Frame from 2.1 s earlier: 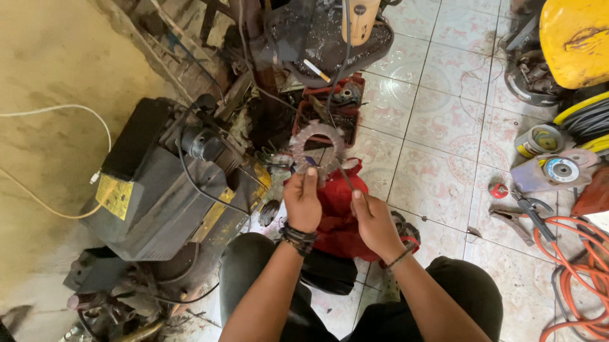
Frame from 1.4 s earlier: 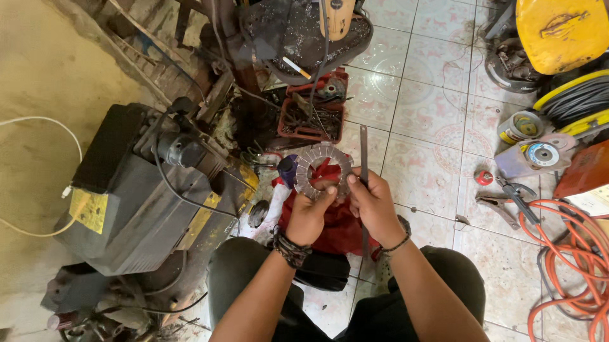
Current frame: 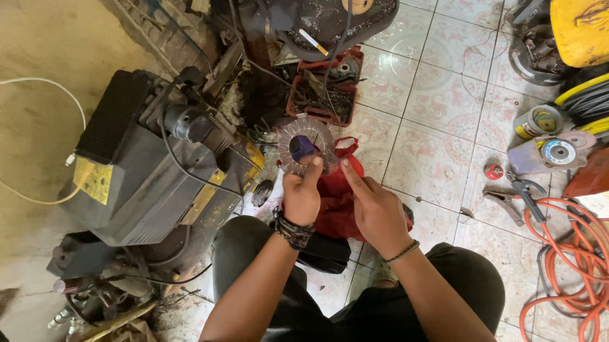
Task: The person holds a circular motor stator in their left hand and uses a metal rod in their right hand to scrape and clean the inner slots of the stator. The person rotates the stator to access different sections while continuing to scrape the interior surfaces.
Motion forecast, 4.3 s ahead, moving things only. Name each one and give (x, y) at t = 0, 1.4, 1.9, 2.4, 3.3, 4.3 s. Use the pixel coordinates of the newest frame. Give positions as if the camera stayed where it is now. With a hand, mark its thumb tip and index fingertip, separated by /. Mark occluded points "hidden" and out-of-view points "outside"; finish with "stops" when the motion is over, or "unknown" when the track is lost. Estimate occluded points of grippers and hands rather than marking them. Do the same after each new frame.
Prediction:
grooved metal ring (stator disc): (305, 145) (294, 143) (298, 148) (312, 155) (295, 142) (285, 141)
thin flat metal blade: (365, 187) (355, 188) (351, 186) (350, 183) (357, 187) (363, 196)
left hand: (327, 163)/(329, 178) (312, 154)/(320, 164) (312, 165)/(321, 171) (328, 171)/(330, 175) (312, 154)/(313, 161) (303, 151)/(308, 163)
right hand: (361, 192)/(343, 163) (358, 195)/(337, 166) (356, 192)/(335, 164) (354, 189)/(333, 162) (356, 195)/(337, 165) (356, 199)/(332, 169)

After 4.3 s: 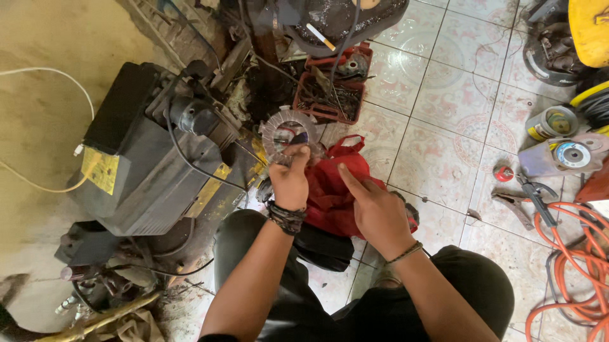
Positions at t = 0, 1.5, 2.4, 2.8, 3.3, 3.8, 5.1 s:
grooved metal ring (stator disc): (289, 137) (308, 142) (310, 136) (323, 145) (343, 163) (365, 149) (335, 130)
thin flat metal blade: (367, 193) (361, 182) (385, 187) (385, 175) (383, 193) (389, 187) (374, 193)
left hand: (307, 146)/(312, 158) (321, 155)/(327, 162) (322, 152)/(325, 153) (331, 159)/(337, 159) (346, 182)/(348, 182) (358, 179)/(358, 186) (329, 162)/(333, 169)
right hand: (361, 196)/(336, 165) (357, 188)/(337, 159) (381, 179)/(373, 155) (378, 175)/(365, 156) (370, 174)/(360, 176) (385, 165)/(373, 166) (364, 170)/(361, 206)

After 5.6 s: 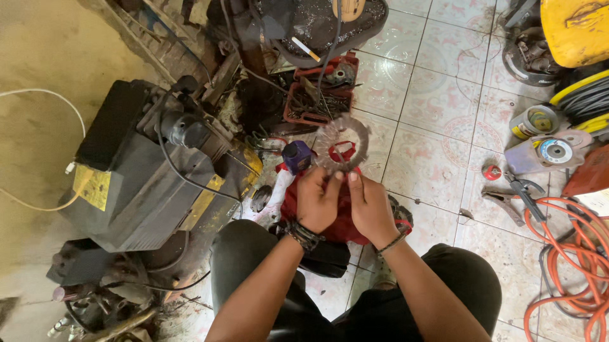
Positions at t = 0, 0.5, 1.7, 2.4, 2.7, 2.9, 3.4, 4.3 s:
grooved metal ring (stator disc): (342, 145) (290, 125) (326, 151) (315, 144) (325, 145) (316, 144) (271, 132) (312, 145)
thin flat metal blade: (363, 192) (359, 197) (375, 184) (368, 190) (371, 189) (368, 191) (370, 194) (372, 184)
left hand: (336, 174)/(335, 180) (289, 154)/(292, 171) (330, 169)/(336, 168) (320, 166)/(326, 162) (326, 166)/(331, 164) (329, 165)/(334, 164) (280, 147)/(283, 147) (311, 161)/(315, 166)
right hand: (358, 172)/(354, 201) (344, 185)/(347, 208) (382, 160)/(357, 169) (357, 170)/(355, 204) (360, 168)/(357, 198) (355, 170)/(355, 200) (359, 178)/(352, 187) (366, 180)/(347, 167)

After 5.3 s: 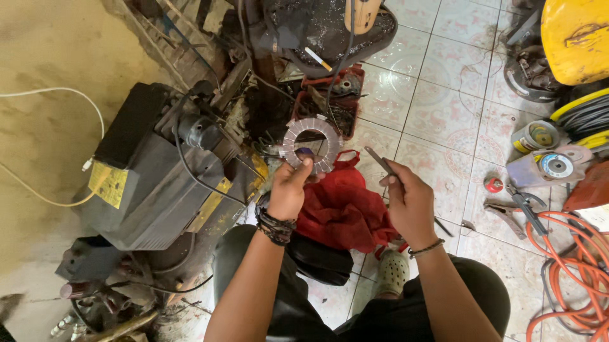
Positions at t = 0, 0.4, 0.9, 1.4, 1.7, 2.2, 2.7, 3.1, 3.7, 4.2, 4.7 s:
grooved metal ring (stator disc): (310, 145) (347, 174) (378, 151) (355, 144) (357, 147) (358, 150) (359, 151) (357, 144) (355, 152) (350, 174) (321, 163)
thin flat metal blade: (407, 189) (385, 204) (383, 200) (365, 193) (370, 193) (373, 194) (375, 193) (373, 187) (377, 189) (383, 187) (388, 194)
left hand: (308, 163)/(310, 169) (333, 185)/(333, 195) (311, 168)/(324, 179) (325, 171)/(328, 178) (332, 168)/(338, 180) (339, 169)/(343, 185) (338, 171)/(344, 187) (342, 171)/(348, 182) (331, 171)/(339, 179) (355, 187)/(359, 179) (344, 185)/(346, 176)
right hand: (395, 180)/(384, 163) (375, 178)/(367, 183) (383, 173)/(382, 171) (363, 168)/(365, 167) (367, 169)/(367, 169) (371, 173)/(368, 171) (371, 172)/(369, 172) (370, 165)/(368, 164) (372, 170)/(367, 168) (375, 173)/(369, 172) (383, 182)/(380, 152)

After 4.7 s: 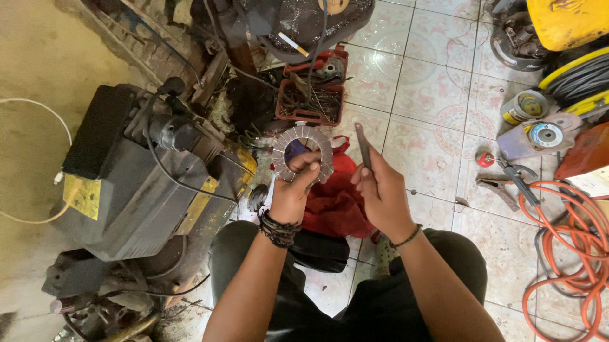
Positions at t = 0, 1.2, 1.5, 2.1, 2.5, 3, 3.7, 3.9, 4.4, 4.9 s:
left hand: (328, 176)/(329, 167) (307, 176)/(305, 173) (317, 163)/(315, 155) (320, 164)/(318, 158) (319, 175)/(318, 170) (318, 177)/(314, 174) (317, 169)/(313, 164) (314, 170)/(310, 166) (313, 173)/(308, 169) (314, 177)/(309, 175)
right hand: (368, 170)/(362, 139) (359, 187)/(336, 164) stops

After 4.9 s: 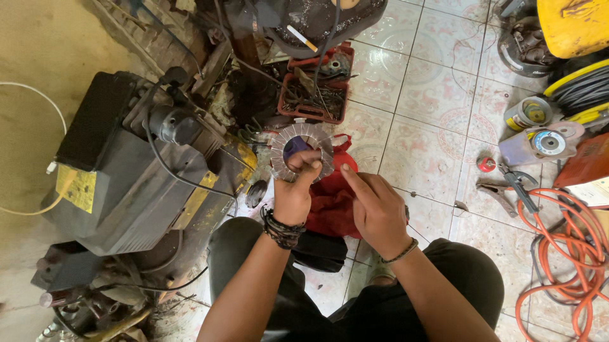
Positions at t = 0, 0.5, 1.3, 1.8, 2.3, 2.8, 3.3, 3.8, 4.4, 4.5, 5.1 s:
grooved metal ring (stator disc): (302, 152) (302, 153) (310, 157) (300, 154) (304, 153) (307, 154) (313, 158) (311, 157) (301, 153) (302, 154) (296, 152)
left hand: (319, 177)/(314, 175) (326, 166)/(320, 162) (329, 174)/(323, 176) (323, 168)/(320, 164) (324, 171)/(323, 164) (325, 179)/(321, 176) (334, 173)/(333, 169) (323, 183)/(321, 182) (324, 176)/(322, 174) (332, 173)/(332, 170) (319, 165)/(317, 167)

